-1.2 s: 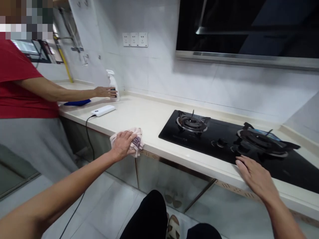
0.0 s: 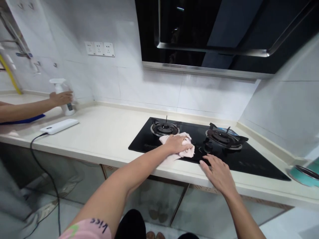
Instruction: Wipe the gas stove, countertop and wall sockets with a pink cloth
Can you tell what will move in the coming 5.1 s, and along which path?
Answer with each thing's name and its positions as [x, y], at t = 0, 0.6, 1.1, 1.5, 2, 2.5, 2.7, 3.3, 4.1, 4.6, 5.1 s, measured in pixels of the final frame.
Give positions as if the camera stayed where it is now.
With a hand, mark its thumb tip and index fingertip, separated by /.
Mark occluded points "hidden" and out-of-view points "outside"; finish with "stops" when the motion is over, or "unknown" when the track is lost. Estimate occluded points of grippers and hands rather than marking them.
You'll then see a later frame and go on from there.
pink cloth with purple print: [179, 146] [149, 140] [141, 141] [143, 142] [193, 163] [196, 166] [192, 166] [231, 161] [214, 147] [204, 144] [195, 141]
left hand: [193, 146]/[187, 140] [154, 139]/[152, 136] [148, 137]/[144, 134] [152, 140]/[147, 137] [211, 174]/[201, 156] [168, 152]/[168, 144] [156, 152]/[156, 145] [156, 158]/[157, 147] stops
right hand: [202, 162]/[202, 158] [202, 164]/[203, 159] [202, 164]/[202, 159] [202, 163]/[202, 158] [213, 156]/[206, 152] [181, 159]/[185, 150] [172, 159]/[176, 152] [218, 150]/[218, 149] [215, 139]/[210, 137] unknown

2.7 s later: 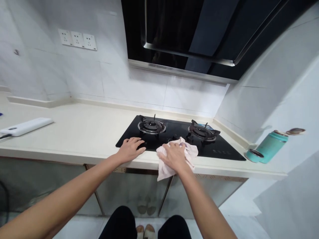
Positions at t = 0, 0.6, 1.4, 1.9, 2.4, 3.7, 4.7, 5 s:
pink cloth with purple print: [176, 157] [208, 151] [194, 141] [187, 139] [179, 137] [174, 132] [192, 136] [201, 144]
left hand: [144, 148]/[144, 142] [145, 154]/[144, 143] [144, 155]/[144, 144] [144, 154]/[144, 144] [145, 154]/[145, 144] [145, 155]/[144, 144] [144, 153]/[144, 143] [144, 152]/[144, 143]
right hand: [159, 153]/[163, 147] [198, 143]/[198, 142] [195, 134]/[191, 133] unknown

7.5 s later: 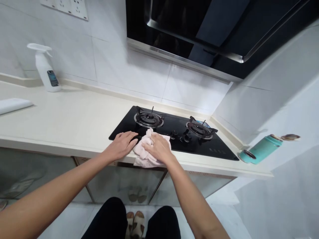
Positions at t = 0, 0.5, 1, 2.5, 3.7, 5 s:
pink cloth with purple print: [150, 149] [196, 162] [208, 150] [211, 162] [161, 152] [208, 167]
left hand: [137, 140]/[138, 135] [139, 143]/[138, 138] [139, 144]/[138, 138] [139, 142]/[140, 137] [136, 136]/[138, 136] [128, 132]/[128, 134]
right hand: [143, 144]/[147, 139] [202, 149]/[202, 155] [203, 145]/[210, 143] [210, 153]/[219, 156] [157, 143]/[164, 140] [213, 159]/[215, 164]

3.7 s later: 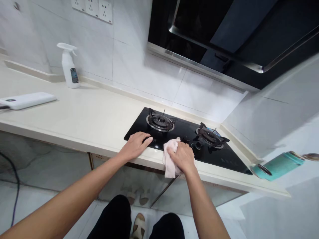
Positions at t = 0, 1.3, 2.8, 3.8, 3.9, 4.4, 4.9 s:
pink cloth with purple print: [173, 157] [220, 177] [127, 151] [151, 146] [151, 146] [121, 156] [183, 166]
left hand: [151, 139]/[151, 138] [143, 133]/[141, 135] [116, 125]/[120, 127] [119, 126]/[120, 132] [119, 126]/[120, 133] [113, 122]/[115, 128] [115, 125]/[114, 129]
right hand: [169, 147]/[176, 144] [227, 169]/[228, 175] [106, 152]/[120, 143] [167, 136]/[163, 132] [157, 134]/[155, 129] [99, 162]/[106, 144] [184, 166]/[186, 158]

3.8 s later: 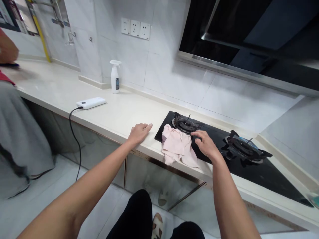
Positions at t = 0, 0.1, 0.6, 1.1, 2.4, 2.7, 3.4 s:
pink cloth with purple print: [178, 146] [178, 146] [152, 152] [212, 173] [168, 162] [227, 190] [294, 233]
left hand: [151, 125]/[150, 131] [152, 125]/[150, 131] [147, 122]/[147, 127] [148, 124]/[146, 127] stops
right hand: [195, 139]/[190, 135] [185, 136]/[182, 131] [136, 154]/[141, 140] [214, 172]/[215, 165] [166, 166]/[167, 161] [222, 189]/[225, 189] [277, 209]/[283, 209]

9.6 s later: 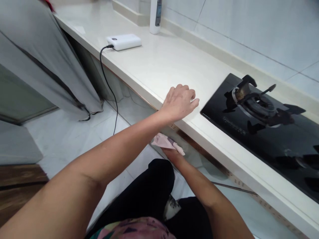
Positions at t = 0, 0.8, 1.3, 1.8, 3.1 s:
pink cloth with purple print: [200, 162] [199, 167] [264, 169] [261, 173] [185, 109]
left hand: [195, 99]/[192, 102] [197, 99]/[192, 101] [197, 98]/[192, 100] [292, 181]/[293, 153] [207, 118]/[199, 95]

